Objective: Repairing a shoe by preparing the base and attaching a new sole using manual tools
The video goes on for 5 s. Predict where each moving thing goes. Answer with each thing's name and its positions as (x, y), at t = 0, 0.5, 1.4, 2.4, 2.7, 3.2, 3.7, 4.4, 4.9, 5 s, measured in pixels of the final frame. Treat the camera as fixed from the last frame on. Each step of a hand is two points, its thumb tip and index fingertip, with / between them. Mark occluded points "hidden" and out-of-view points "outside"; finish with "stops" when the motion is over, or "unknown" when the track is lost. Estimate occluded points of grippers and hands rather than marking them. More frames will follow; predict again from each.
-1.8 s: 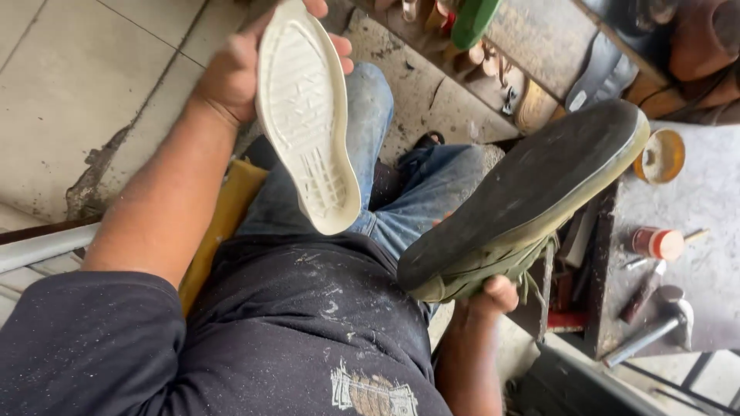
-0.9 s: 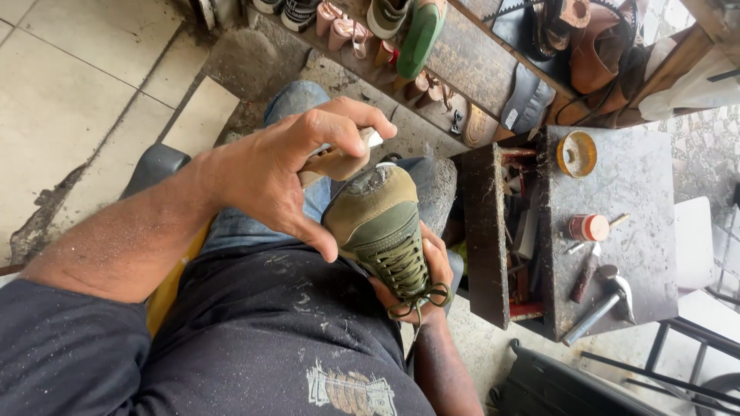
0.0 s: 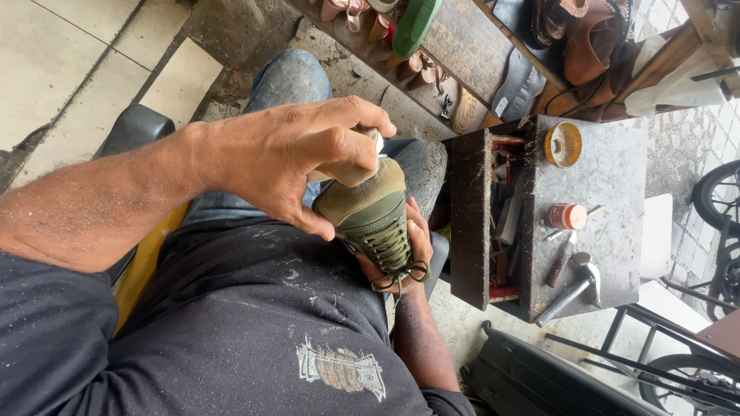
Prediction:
olive green sneaker: (370, 222) (370, 220) (371, 221) (372, 218) (376, 213) (384, 208) (397, 191) (401, 184) stops
white and tan rubber sole: (347, 171) (346, 171) (348, 170) (354, 166) (357, 160) (359, 144) (338, 160) (353, 153) (359, 157) (355, 164)
left hand: (325, 237)/(369, 163) (326, 234)/(369, 165) (326, 232)/(367, 163) (330, 235)/(377, 160) (344, 227)/(380, 156) (367, 206)/(402, 136) (394, 151)/(432, 100) (420, 62)/(454, 72) (423, 65)/(455, 66) (425, 74)/(455, 67)
right hand: (361, 255)/(412, 227) (361, 255)/(413, 226) (362, 254)/(412, 226) (360, 256)/(412, 226) (363, 257)/(415, 220) (366, 256)/(419, 215) (380, 243)/(430, 199) (391, 232)/(426, 182) (390, 229)/(433, 179) (389, 230)/(435, 181)

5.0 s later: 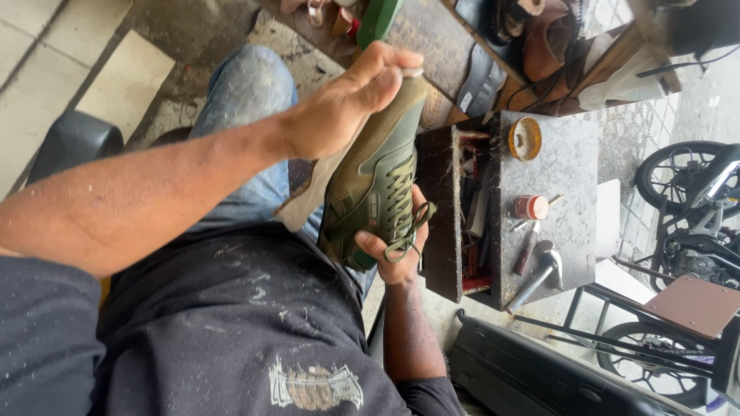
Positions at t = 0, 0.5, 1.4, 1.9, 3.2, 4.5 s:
olive green sneaker: (372, 185) (356, 145) (313, 119) (315, 123) (372, 114) (372, 116)
white and tan rubber sole: (324, 171) (375, 72) (301, 77) (306, 83) (371, 70) (401, 81)
left hand: (392, 78)/(421, 67) (370, 117)/(358, 69) (297, 99)/(283, 60) (297, 98)/(285, 68) (385, 101)/(375, 58) (390, 80)/(375, 55)
right hand: (362, 233)/(406, 180) (336, 188)/(383, 168) (323, 92)/(323, 70) (325, 99)/(335, 83) (380, 104)/(381, 58) (374, 96)/(415, 53)

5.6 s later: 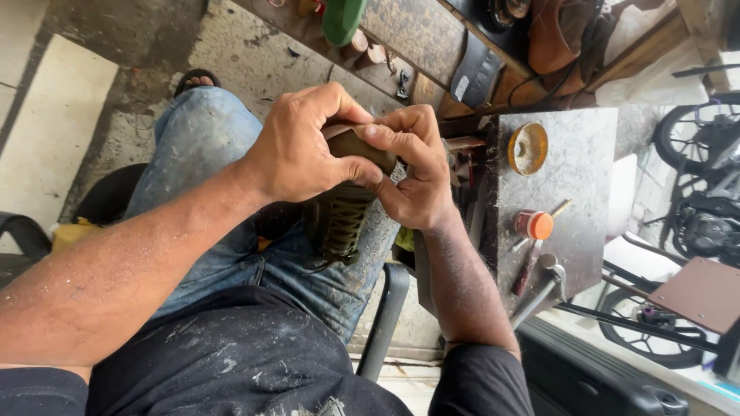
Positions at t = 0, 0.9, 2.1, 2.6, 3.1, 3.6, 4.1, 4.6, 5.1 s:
olive green sneaker: (341, 199) (348, 249) (345, 267) (349, 263) (354, 261) (360, 257) (362, 265) (355, 262) (355, 267)
white and tan rubber sole: (341, 129) (352, 199) (371, 201) (376, 195) (383, 195) (382, 196) (385, 206) (374, 205) (376, 211)
left hand: (385, 180)/(360, 128) (356, 225)/(390, 192) (364, 255)/(374, 182) (388, 237)/(363, 199) (388, 235)/(369, 196) (389, 237)/(371, 195) (389, 244)/(370, 204) (382, 247)/(366, 201) (381, 255)/(367, 211)
right hand: (358, 179)/(367, 133) (414, 235)/(422, 193) (405, 226)/(415, 189) (394, 224)/(394, 182) (415, 180)/(396, 174) (415, 182)/(392, 186) (413, 191)/(397, 194) (421, 196)/(395, 189) (410, 205)/(396, 202)

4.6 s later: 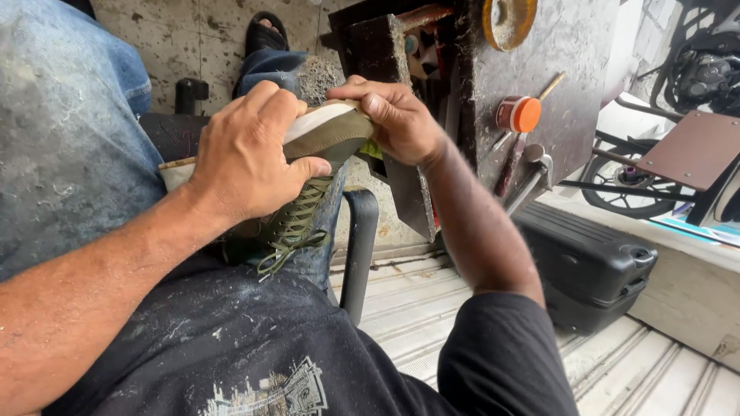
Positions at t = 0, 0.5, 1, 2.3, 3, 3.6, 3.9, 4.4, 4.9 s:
olive green sneaker: (298, 202) (299, 209) (304, 224) (93, 232) (96, 236) (110, 233) (110, 235) (149, 219) (164, 210)
white and tan rubber sole: (306, 124) (310, 132) (326, 144) (29, 160) (78, 173) (50, 165) (29, 158) (72, 130) (117, 116)
left hand: (330, 176)/(294, 120) (331, 186)/(298, 134) (334, 193)/(301, 149) (13, 216)/outside (46, 211)/outside (45, 210)/outside (55, 200)/outside (140, 195)/(63, 96) (157, 176)/(102, 107)
right hand: (365, 101)/(331, 95) (354, 116)/(335, 113) (359, 132)/(340, 130) (117, 149)/(106, 130) (120, 251)/(124, 164) (101, 169)/(95, 161) (80, 165)/(97, 160) (75, 107)/(135, 112) (177, 124)/(152, 106)

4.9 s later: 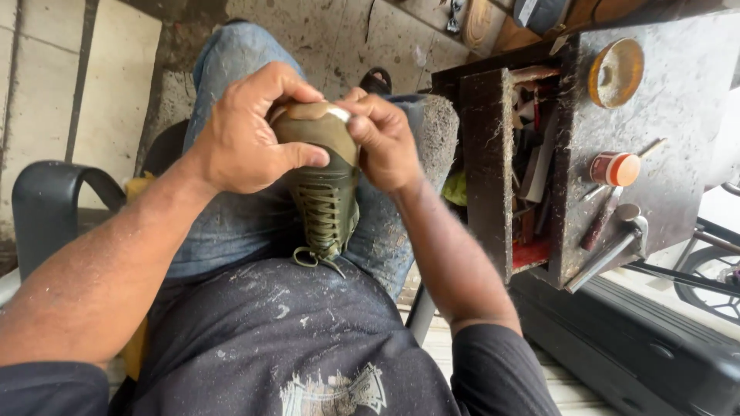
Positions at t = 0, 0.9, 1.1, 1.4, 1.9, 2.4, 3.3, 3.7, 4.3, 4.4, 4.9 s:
olive green sneaker: (324, 185) (380, 197) (352, 163) (452, 89) (361, 128) (340, 127) (344, 117) (356, 110) (379, 90) (380, 85) (381, 64)
white and tan rubber sole: (318, 112) (408, 136) (437, 194) (457, 166) (352, 196) (318, 204) (332, 195) (350, 176) (370, 135) (372, 131) (376, 109)
left hand: (325, 160)/(313, 104) (415, 165)/(408, 130) (449, 226)/(444, 208) (375, 256)/(415, 144) (414, 90)/(400, 90) (372, 95)/(377, 97) (331, 206)/(318, 176) (340, 180)/(334, 156) (362, 156)/(350, 120) (365, 150)/(349, 115) (371, 125)/(346, 94)
right hand: (354, 122)/(339, 109) (492, 138)/(492, 100) (448, 212)/(485, 167) (386, 227)/(400, 188) (352, 231)/(415, 180) (334, 238)/(340, 233) (348, 214)/(364, 178) (370, 189)/(391, 165) (384, 152)/(410, 132) (386, 148)/(412, 126) (387, 130)/(411, 100)

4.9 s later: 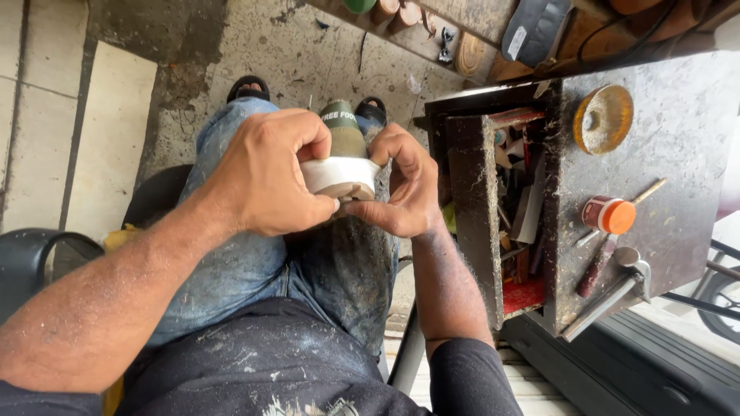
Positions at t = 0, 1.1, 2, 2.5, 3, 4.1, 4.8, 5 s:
olive green sneaker: (343, 134) (331, 125) (319, 365) (268, 258) (238, 195) (272, 220) (285, 220) (282, 224)
white and tan rubber sole: (340, 179) (328, 167) (310, 403) (284, 251) (269, 162) (278, 182) (291, 186) (289, 192)
knife with dark red handle: (598, 265) (598, 265) (598, 265) (598, 265) (623, 285) (315, 218) (340, 225) (344, 230)
left hand: (338, 192)/(308, 165) (326, 181)/(318, 124) (344, 409)/(324, 365) unknown
right hand: (349, 204)/(377, 169) (336, 193)/(366, 116) (304, 398)/(326, 357) (492, 260)/(519, 254) (605, 294)/(607, 298) (319, 250)/(315, 224) (340, 248)/(341, 227) (351, 260)/(356, 236)

